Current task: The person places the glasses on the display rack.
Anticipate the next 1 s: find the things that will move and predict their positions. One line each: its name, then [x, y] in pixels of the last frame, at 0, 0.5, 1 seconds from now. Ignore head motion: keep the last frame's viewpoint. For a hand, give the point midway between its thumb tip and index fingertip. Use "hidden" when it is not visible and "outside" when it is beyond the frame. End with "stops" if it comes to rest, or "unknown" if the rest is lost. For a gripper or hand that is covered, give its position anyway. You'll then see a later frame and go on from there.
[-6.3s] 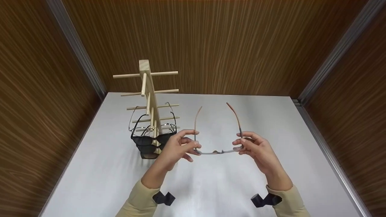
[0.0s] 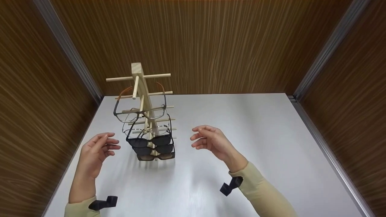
left hand: [115, 134] [122, 145] [136, 153]
right hand: [198, 129] [205, 136] [213, 141]

